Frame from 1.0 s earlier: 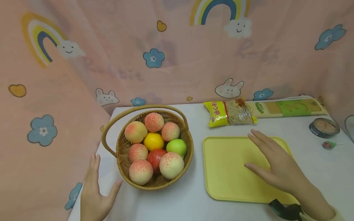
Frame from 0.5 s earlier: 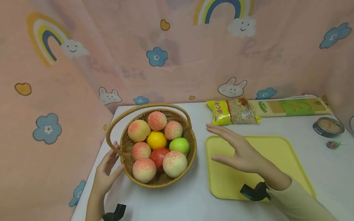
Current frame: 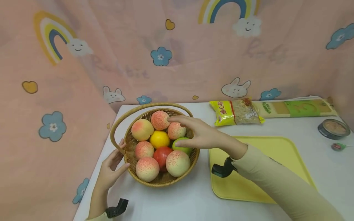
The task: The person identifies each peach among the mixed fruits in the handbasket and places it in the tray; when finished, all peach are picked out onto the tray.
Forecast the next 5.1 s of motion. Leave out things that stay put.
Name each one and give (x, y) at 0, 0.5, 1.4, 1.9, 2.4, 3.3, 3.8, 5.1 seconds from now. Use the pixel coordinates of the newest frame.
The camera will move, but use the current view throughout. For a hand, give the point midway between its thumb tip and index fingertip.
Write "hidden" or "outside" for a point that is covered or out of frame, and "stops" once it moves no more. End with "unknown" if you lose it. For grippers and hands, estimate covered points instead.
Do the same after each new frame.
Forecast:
smooth yellow-orange peach: (142, 130) (142, 130) (141, 130) (141, 130) (141, 130) (138, 129) (140, 130) (223, 139)
right hand: (176, 131) (148, 122) (146, 125) (147, 126) (147, 126) (144, 126) (145, 126) (231, 138)

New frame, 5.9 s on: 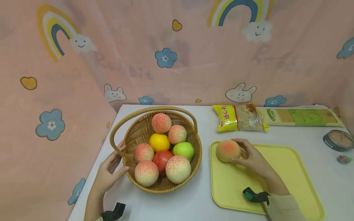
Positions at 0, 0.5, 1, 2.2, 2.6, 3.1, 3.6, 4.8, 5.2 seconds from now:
speckled pink peach: hidden hidden hidden (160, 124) (159, 124) (160, 123) (160, 123) (157, 125) (152, 125)
right hand: (235, 149) (240, 144) (228, 144) (157, 122) (156, 118) (163, 117) (164, 119) (161, 121) (157, 123)

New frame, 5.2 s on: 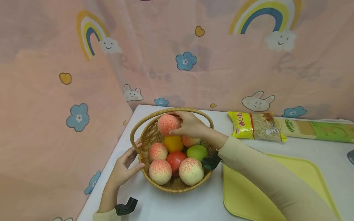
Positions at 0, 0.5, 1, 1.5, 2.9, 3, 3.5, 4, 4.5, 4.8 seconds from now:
speckled pink peach: (169, 125) (191, 141) (237, 152) (269, 154) (275, 161) (275, 162) (277, 159) stops
right hand: (173, 123) (195, 140) (243, 151) (273, 153) (278, 160) (279, 159) (286, 152) (235, 154) (186, 136) (173, 128)

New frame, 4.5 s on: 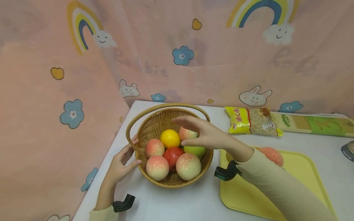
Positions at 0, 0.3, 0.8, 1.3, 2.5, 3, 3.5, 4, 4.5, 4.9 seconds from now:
speckled red-pink peach: (155, 148) (155, 148) (155, 148) (155, 148) (155, 148) (154, 148) (153, 144) (153, 138) (153, 136) (166, 142)
right hand: (182, 132) (169, 125) (158, 135) (158, 139) (159, 146) (159, 149) (157, 143) (157, 138) (156, 136) (168, 141)

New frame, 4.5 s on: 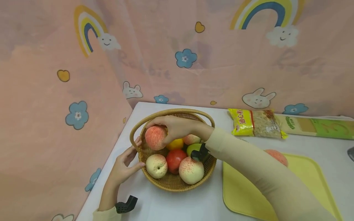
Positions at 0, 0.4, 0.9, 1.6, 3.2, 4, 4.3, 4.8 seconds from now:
speckled red-pink peach: (156, 138) (169, 143) (216, 149) (294, 158) (308, 167) stops
right hand: (159, 137) (171, 142) (222, 148) (298, 156) unknown

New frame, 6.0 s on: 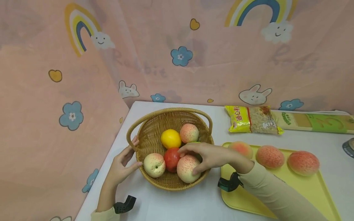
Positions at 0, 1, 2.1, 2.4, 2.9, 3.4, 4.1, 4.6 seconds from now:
cream peach with red speckles: (189, 168) (187, 168) (234, 164) (243, 174) (244, 182) (243, 184) stops
right hand: (189, 163) (188, 167) (239, 162) (248, 172) (247, 179) (245, 180) (249, 176) (233, 157)

